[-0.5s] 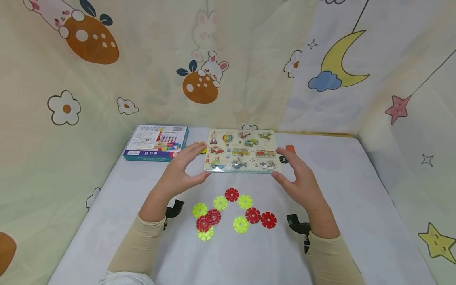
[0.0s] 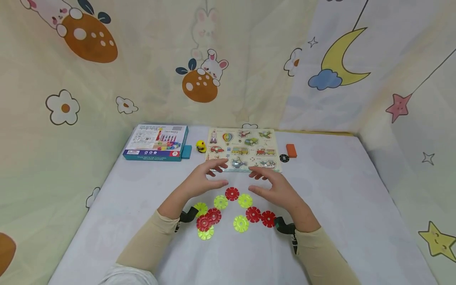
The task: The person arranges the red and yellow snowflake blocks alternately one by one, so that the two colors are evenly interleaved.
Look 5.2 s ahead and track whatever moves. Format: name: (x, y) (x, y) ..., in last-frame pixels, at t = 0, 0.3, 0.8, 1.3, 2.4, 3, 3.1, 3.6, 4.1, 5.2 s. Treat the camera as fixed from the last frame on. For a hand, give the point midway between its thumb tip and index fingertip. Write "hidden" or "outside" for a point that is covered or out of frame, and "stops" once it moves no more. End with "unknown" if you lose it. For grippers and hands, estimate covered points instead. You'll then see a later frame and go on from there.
red snowflake block: (232, 193) (232, 193) (232, 193) (232, 195) (225, 182) (181, 169) (178, 172) (175, 179) stops
yellow snowflake block: (245, 201) (245, 201) (245, 201) (246, 201) (246, 201) (249, 196) (249, 196) (249, 196) (246, 191) (195, 171)
left hand: (230, 172) (234, 181) (235, 195) (234, 199) (228, 185) (183, 171) (179, 173) (177, 181) stops
right hand: (250, 180) (246, 191) (246, 203) (246, 204) (249, 200) (247, 196) (247, 197) (249, 198) (247, 192) (197, 172)

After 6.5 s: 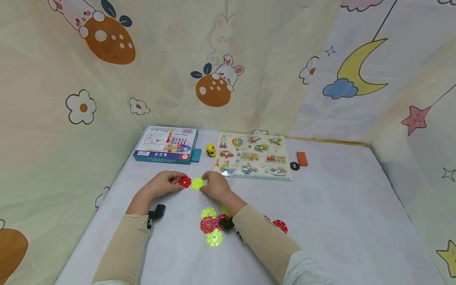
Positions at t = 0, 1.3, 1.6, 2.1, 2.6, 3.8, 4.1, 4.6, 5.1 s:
red snowflake block: (222, 222) (222, 222) (222, 222) (223, 222) (225, 227) (215, 185) (211, 185) stops
left hand: (186, 183) (197, 184) (197, 184) (197, 185) (198, 185) (197, 185) (197, 185) (198, 184) (212, 185)
right hand: (201, 185) (221, 204) (225, 225) (223, 225) (226, 230) (214, 186) (212, 185) (216, 186) (217, 186)

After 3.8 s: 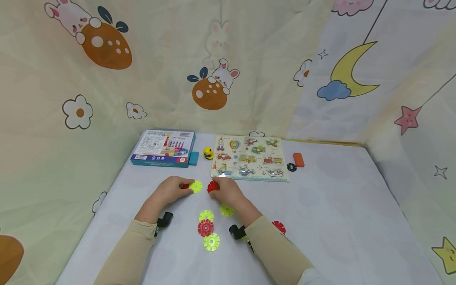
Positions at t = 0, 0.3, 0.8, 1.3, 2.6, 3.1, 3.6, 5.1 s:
yellow snowflake block: (227, 211) (227, 211) (227, 211) (227, 211) (229, 208) (225, 188) stops
left hand: (195, 187) (195, 187) (196, 187) (210, 188) (210, 188) (210, 188) (210, 188) (222, 188)
right hand: (211, 188) (210, 187) (213, 188) (215, 188) (229, 206) (225, 188) (228, 189) (219, 205)

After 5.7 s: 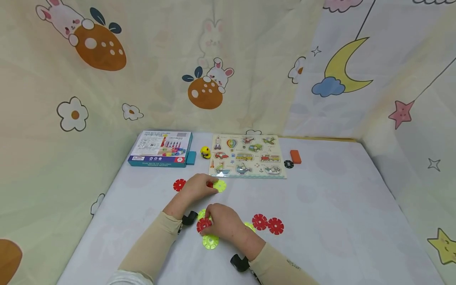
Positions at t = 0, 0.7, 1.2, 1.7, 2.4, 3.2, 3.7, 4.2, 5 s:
red snowflake block: (204, 226) (223, 197) (237, 185) (233, 185) stops
yellow snowflake block: (202, 215) (202, 215) (202, 215) (202, 215) (202, 215) (202, 215) (209, 218) (216, 224) (252, 186)
left hand: (220, 188) (220, 187) (220, 188) (220, 187) (235, 187) stops
right hand: (205, 228) (224, 196) (239, 184) (239, 189) (239, 189) (206, 220) (212, 223) (221, 230) (254, 185)

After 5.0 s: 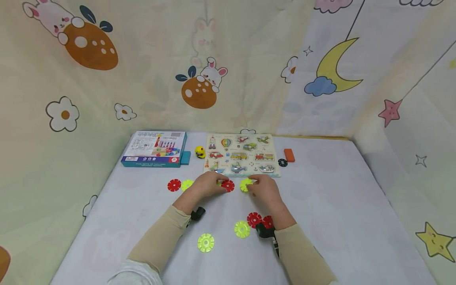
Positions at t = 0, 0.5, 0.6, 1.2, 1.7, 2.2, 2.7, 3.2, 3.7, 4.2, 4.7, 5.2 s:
red snowflake block: (254, 219) (254, 219) (254, 219) (254, 219) (254, 219) (255, 220) (256, 216) (258, 187) (255, 185) stops
left hand: (229, 187) (230, 187) (229, 187) (242, 187) (242, 186) unknown
right hand: (249, 184) (247, 187) (246, 186) (249, 186) (252, 197) (257, 223) (258, 212) (261, 184) (259, 186) (259, 185) (236, 219) (208, 245)

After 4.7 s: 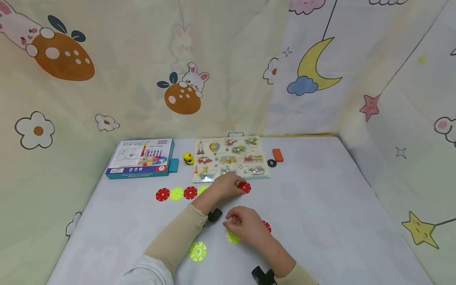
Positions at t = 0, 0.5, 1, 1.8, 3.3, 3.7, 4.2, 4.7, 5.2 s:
yellow snowflake block: (198, 252) (198, 251) (204, 257) (258, 187) stops
red snowflake block: (266, 227) (266, 227) (266, 227) (266, 227) (266, 227) (262, 229) (265, 215) (273, 182) (270, 183)
left hand: (247, 188) (246, 188) (247, 188) (247, 188) (258, 186) stops
right hand: (226, 224) (199, 253) (207, 256) (260, 185) (261, 220) (262, 233) (264, 213) (275, 182) (275, 186)

